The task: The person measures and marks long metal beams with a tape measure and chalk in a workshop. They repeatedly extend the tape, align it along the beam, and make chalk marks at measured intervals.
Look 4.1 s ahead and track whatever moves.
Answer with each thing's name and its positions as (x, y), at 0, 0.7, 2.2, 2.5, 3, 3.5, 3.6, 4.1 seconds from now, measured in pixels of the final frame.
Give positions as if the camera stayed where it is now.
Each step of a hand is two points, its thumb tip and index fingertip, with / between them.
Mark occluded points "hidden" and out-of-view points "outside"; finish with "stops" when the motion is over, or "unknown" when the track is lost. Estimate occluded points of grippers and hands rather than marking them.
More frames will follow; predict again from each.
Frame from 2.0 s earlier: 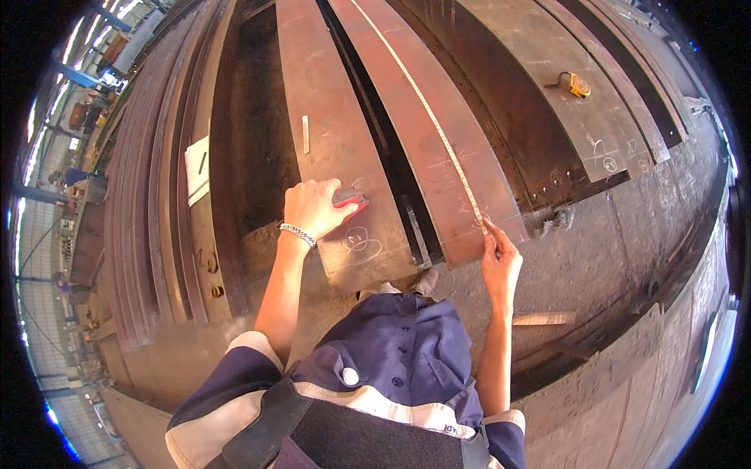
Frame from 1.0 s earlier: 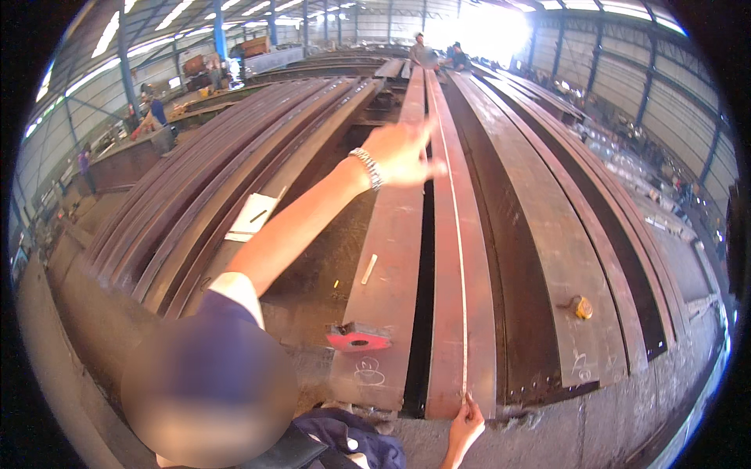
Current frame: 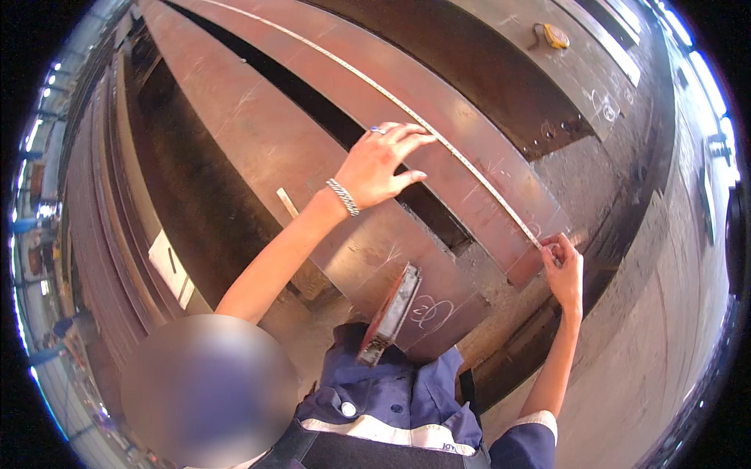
left hand: (420, 179)/(430, 140) (428, 198)/(455, 161) (425, 196)/(456, 160) stops
right hand: (546, 249)/(547, 246) (532, 241)/(545, 267) (532, 242)/(547, 268) (533, 243)/(547, 268) (535, 242)/(548, 266) (533, 242)/(547, 269) (531, 242)/(546, 271) (531, 243)/(546, 264)

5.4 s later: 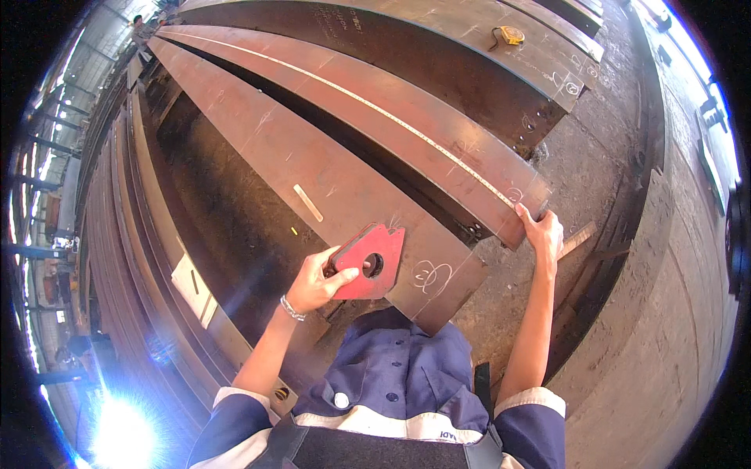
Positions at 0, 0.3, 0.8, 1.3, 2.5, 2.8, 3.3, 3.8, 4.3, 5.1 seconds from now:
red welding magnet: (370, 263) (372, 280) (450, 181) (485, 180) (492, 174) stops
long white measuring tape: (374, 107) (370, 106) (358, 96) (365, 98) (360, 95) (365, 97) (367, 98) (204, 64) stops
left hand: (359, 276)/(359, 252) (357, 304)/(350, 275) (439, 193)/(436, 166) (481, 200)/(475, 174) (447, 173)/(452, 145) (451, 198)/(458, 151) (449, 199)/(465, 159) (453, 204)/(468, 156) (371, 161)/(358, 146) (332, 200)/(319, 201)
right hand: (515, 206)/(540, 222) (517, 205)/(540, 221) (514, 201)/(536, 216) (514, 203)/(535, 219) (530, 216)/(547, 237) (532, 219)/(550, 241) (544, 224)/(556, 240) (554, 225)/(556, 226) (547, 299)/(543, 301) (524, 267)/(521, 267)

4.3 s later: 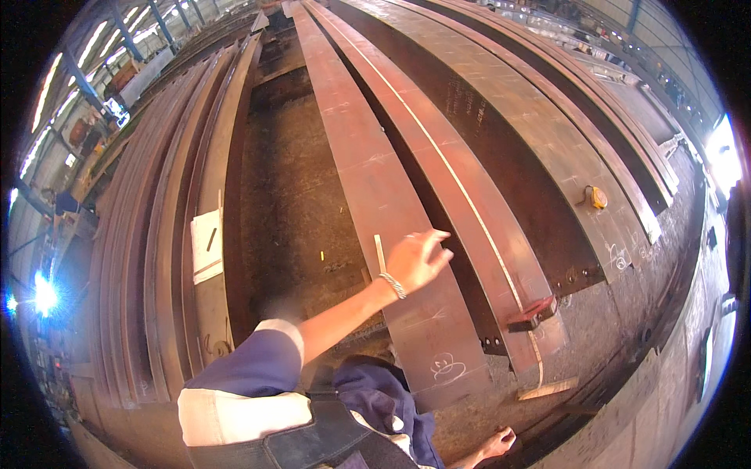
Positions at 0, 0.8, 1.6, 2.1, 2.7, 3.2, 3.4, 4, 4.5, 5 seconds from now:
white chalk stick: (380, 253) (380, 251) (387, 256) (387, 256) (387, 256) (387, 256) (387, 256) (387, 256) (385, 267) (401, 295)
left hand: (450, 256)/(445, 238) (392, 265)/(380, 258) (379, 269)/(371, 265) (259, 384)/(258, 385) (269, 369)/(270, 373) (275, 377)/(275, 381) (278, 383)/(278, 388) (280, 379)/(280, 383) (281, 370)/(282, 373) (231, 395)/(235, 397)
right hand: (512, 428)/(507, 428) (515, 393)/(512, 393) (465, 315)/(467, 312) (426, 176)/(441, 168) (441, 181)/(462, 173) (434, 178)/(455, 171) (434, 180)/(454, 172) (390, 221)/(410, 216) (392, 251)/(411, 231) (395, 246)/(414, 239)

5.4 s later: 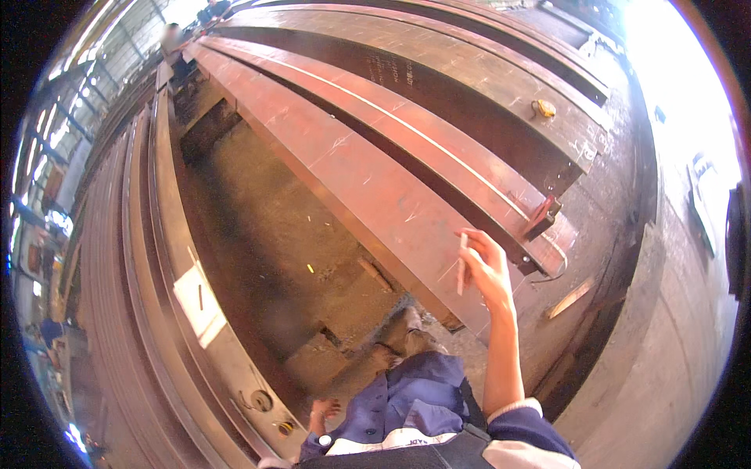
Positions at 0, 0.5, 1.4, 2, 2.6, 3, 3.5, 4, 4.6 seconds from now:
white chalk stick: (461, 264) hidden hidden (533, 342) (529, 340) (525, 340) (488, 341) (386, 338) (433, 201)
left hand: (334, 399)/(339, 399) (357, 380)/(359, 384) (400, 388)/(394, 390) (402, 384)/(398, 388) (407, 395)/(402, 398) (392, 409)/(394, 412) (361, 426)/(363, 425) (361, 416)/(365, 415) (308, 368)/(311, 370)
right hand: (464, 251)/(460, 235) (585, 260)/(585, 252) (515, 351)/(509, 356) (524, 338)/(521, 345) (517, 345)/(514, 352) (516, 342)/(513, 344) (481, 343)/(489, 347) (387, 335)/(395, 338) (424, 212)/(422, 214)

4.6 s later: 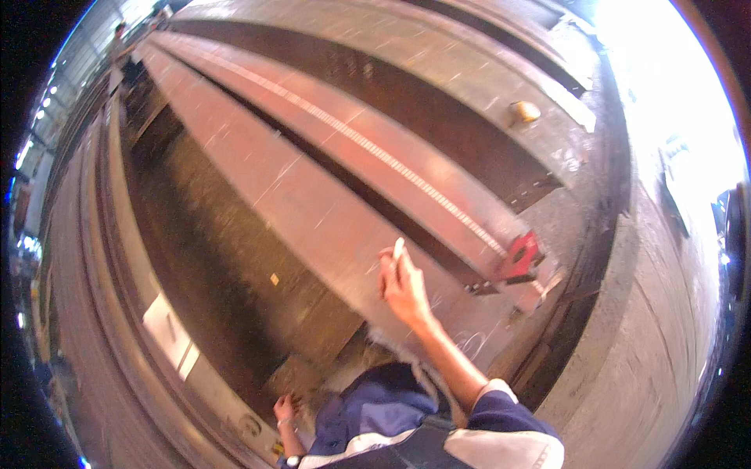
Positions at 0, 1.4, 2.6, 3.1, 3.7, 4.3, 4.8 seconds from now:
white chalk stick: (398, 256) (401, 285) (475, 263) (497, 228) (476, 182) (472, 187) (466, 185)
left hand: (287, 395)/(290, 396) (220, 222)/(224, 223) (370, 204)/(389, 167) (374, 180)/(394, 166) (373, 188)/(397, 170) stops
right hand: (386, 259)/(384, 256) (407, 288)/(404, 261) (469, 255)/(464, 260) (487, 221)/(482, 225) (461, 185)/(462, 195) (461, 190)/(462, 195) (453, 188)/(455, 195)

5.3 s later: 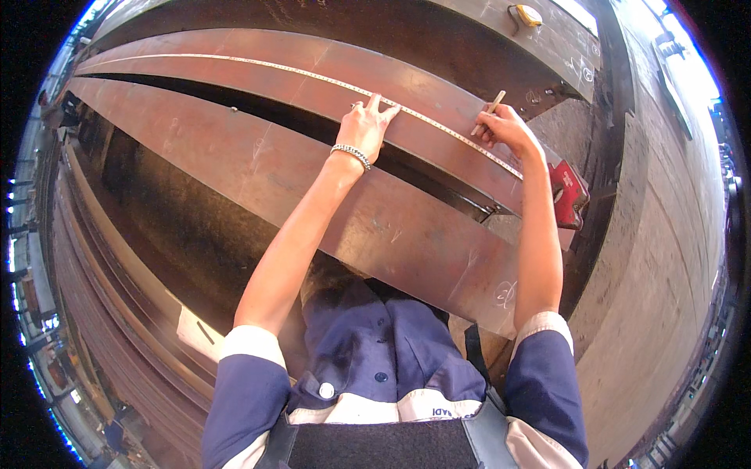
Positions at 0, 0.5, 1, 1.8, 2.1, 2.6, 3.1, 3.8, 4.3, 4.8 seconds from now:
white chalk stick: (489, 111) (492, 117) (475, 110) (508, 85) (498, 90) (549, 95) (522, 264) (446, 99) (430, 95) (432, 95)
left hand: (375, 138)/(397, 104) (374, 139)/(396, 104) (374, 138)/(396, 104) (375, 145)/(396, 109) (377, 140)/(398, 105) (348, 130)/(363, 85) (321, 120)/(338, 90) (326, 109)/(345, 90) stops
right hand: (477, 114)/(480, 124) (480, 119)/(482, 129) (462, 112)/(465, 122) (490, 85)/(491, 87) (482, 88)/(481, 93) (537, 88)/(535, 93) (514, 246)/(512, 246) (428, 101)/(429, 106) (416, 102)/(420, 105) (422, 98)/(428, 99)

